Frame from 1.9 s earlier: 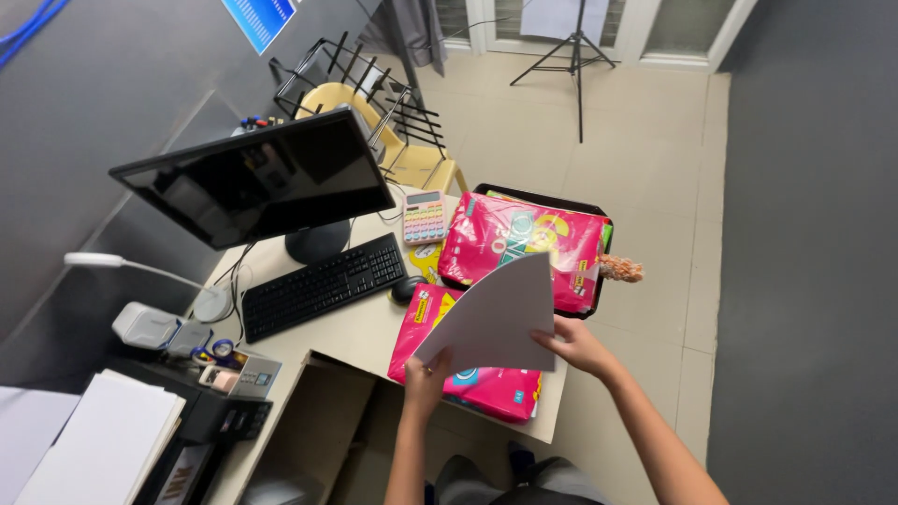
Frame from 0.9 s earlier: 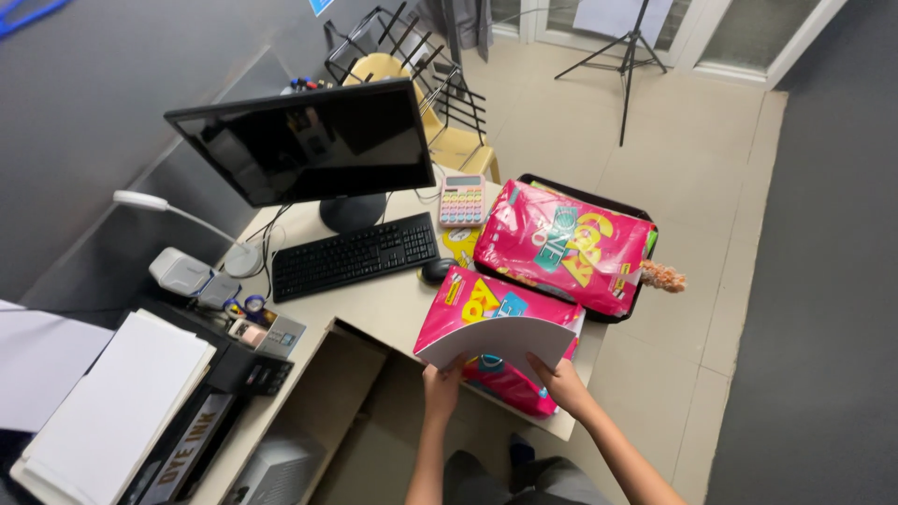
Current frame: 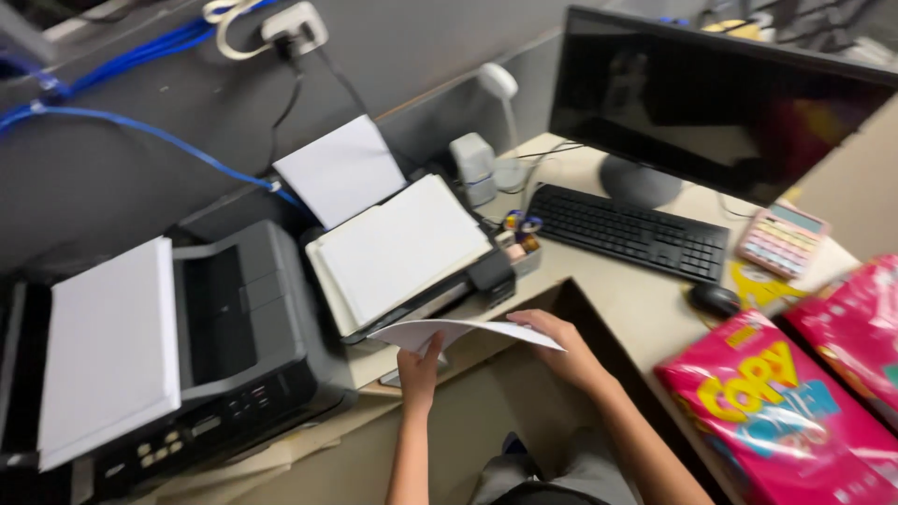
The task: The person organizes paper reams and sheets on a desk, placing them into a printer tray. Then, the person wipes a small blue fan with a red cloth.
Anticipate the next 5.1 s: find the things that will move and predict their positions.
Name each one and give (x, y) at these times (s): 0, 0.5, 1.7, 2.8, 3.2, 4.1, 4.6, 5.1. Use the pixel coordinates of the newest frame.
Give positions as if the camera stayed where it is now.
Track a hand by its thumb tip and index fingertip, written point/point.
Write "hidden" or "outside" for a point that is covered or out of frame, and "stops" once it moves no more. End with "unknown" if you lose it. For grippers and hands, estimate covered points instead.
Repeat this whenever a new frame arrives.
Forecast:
thin stack of white paper sheets: (463, 332) (353, 251) (226, 257) (212, 226) (218, 258) stops
left hand: (439, 334)/(439, 334) (323, 288)/(317, 279) (201, 284)/(199, 280) (225, 272)/(202, 275) (251, 271)/(240, 263) (382, 366)/(393, 359) (528, 454)/(540, 445) (649, 496)/(655, 477)
right hand: (534, 342)/(513, 318) (412, 223)/(416, 216) (263, 216)/(262, 216) (261, 219)/(257, 189) (291, 237)/(278, 213) (424, 371)/(431, 343) (612, 484)/(637, 470) (642, 472)/(661, 446)

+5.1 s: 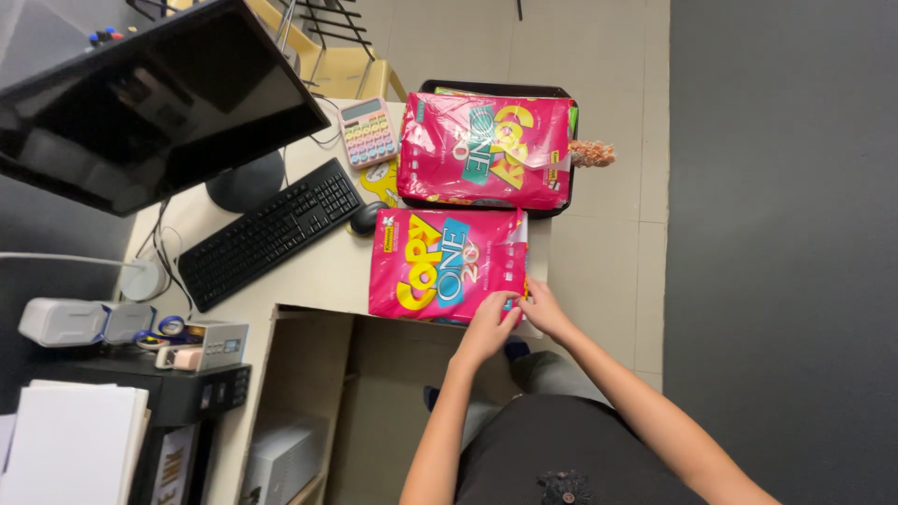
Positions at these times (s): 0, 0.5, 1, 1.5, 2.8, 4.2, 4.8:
right hand: (518, 299)/(518, 271) (515, 299)/(516, 274) (517, 298)/(516, 277) (527, 261)/(517, 272) (518, 274)/(525, 262) (526, 281)/(529, 267) (532, 268)/(526, 268)

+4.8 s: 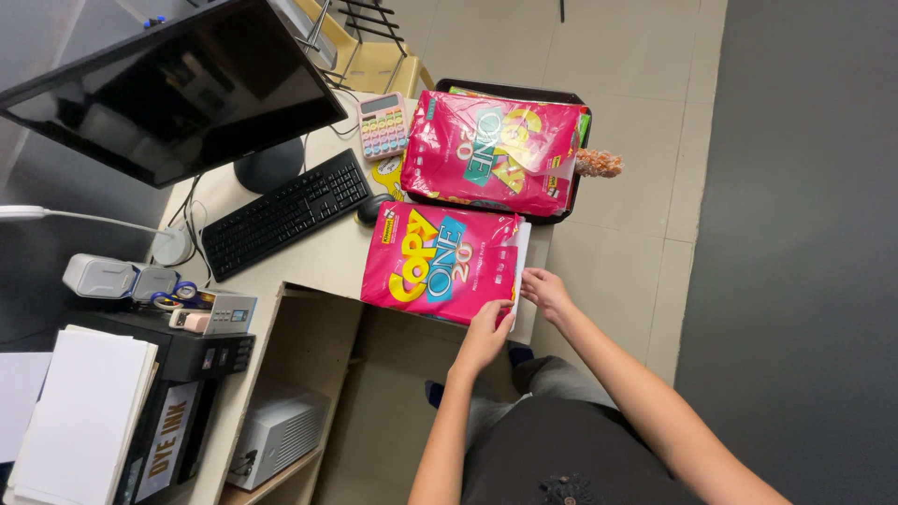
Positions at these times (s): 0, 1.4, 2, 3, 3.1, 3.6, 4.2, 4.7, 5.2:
thin stack of white paper sheets: (522, 260) (577, 260) (535, 230) (467, 207) (467, 212) (365, 228) (189, 297) (27, 286) (9, 319)
left hand: (513, 315)/(511, 303) (554, 310)/(582, 315) (476, 272)/(480, 266) (419, 241)/(413, 235) (418, 240)/(413, 235) (342, 273)/(333, 263) (198, 355)/(186, 352) (51, 339)/(43, 337) (30, 366)/(24, 362)
right hand: (525, 271)/(519, 270) (655, 263)/(642, 250) (646, 234)/(642, 197) (515, 210)/(507, 201) (513, 215)/(504, 205) (423, 210)/(415, 202) (237, 235)/(226, 233) (51, 224)/(44, 218) (24, 259)/(38, 250)

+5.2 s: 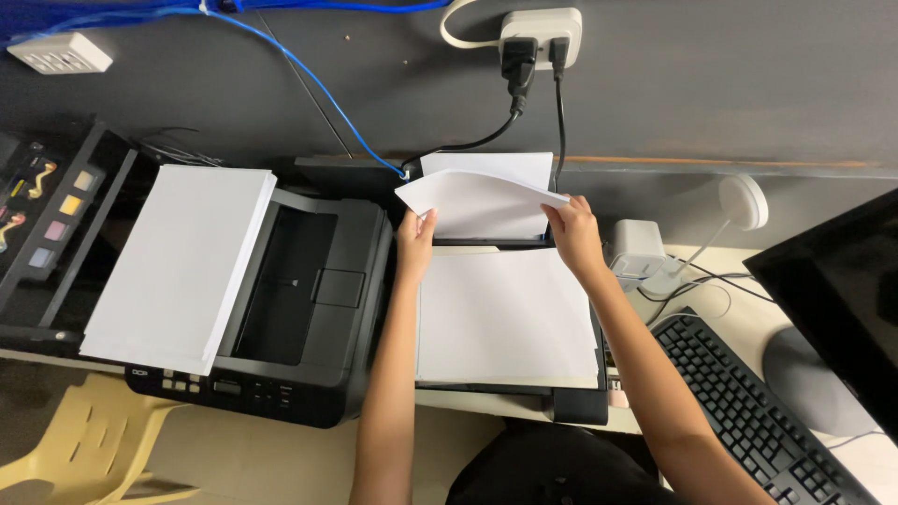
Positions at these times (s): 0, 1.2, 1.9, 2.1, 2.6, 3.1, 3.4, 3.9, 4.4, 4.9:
thin stack of white paper sheets: (484, 201) (466, 201) (457, 190) (457, 190) (457, 190) (460, 195) (462, 203) (466, 199) (578, 197) (578, 197)
left hand: (433, 210)/(434, 198) (425, 232)/(406, 213) (428, 247)/(423, 245) (425, 248)/(419, 234) (426, 243)/(417, 228) (421, 238)/(398, 218) (419, 239)/(408, 221) (412, 229)/(407, 221) (425, 245)/(413, 231) (471, 279)/(461, 259)
right hand: (543, 207)/(552, 214) (512, 230)/(532, 193) (512, 230)/(518, 226) (516, 223)/(515, 216) (521, 232)/(514, 226) (518, 245)/(526, 217) (514, 234)/(523, 217) (521, 227)/(526, 221) (534, 244)/(534, 229) (524, 291)/(526, 261)

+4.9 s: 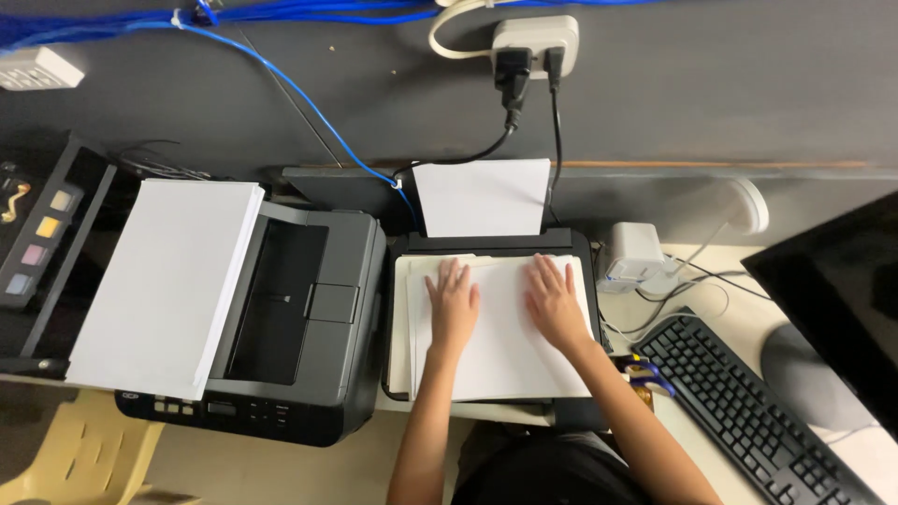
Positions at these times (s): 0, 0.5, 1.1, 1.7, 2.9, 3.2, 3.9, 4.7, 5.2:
left hand: (474, 285)/(464, 266) (544, 417)/(551, 392) outside outside outside outside outside outside outside
right hand: (528, 294)/(527, 265) (561, 426)/(577, 392) outside outside outside outside outside outside outside

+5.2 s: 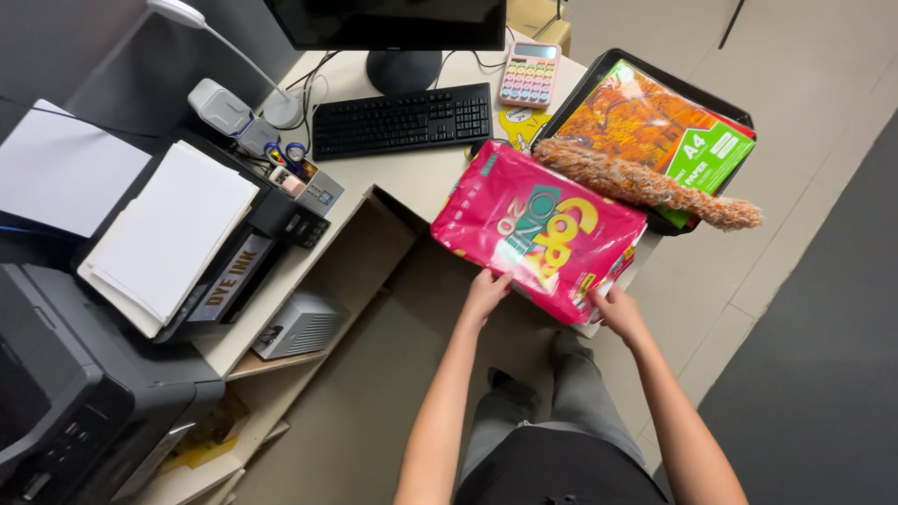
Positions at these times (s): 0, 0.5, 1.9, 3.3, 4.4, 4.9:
pink Copy One paper ream: (539, 230) (541, 184) hidden hidden hidden hidden
left hand: (510, 274)/(508, 272) (506, 254)/(499, 238) outside outside outside outside
right hand: (589, 289)/(593, 296) (570, 260)/(588, 265) outside outside outside outside

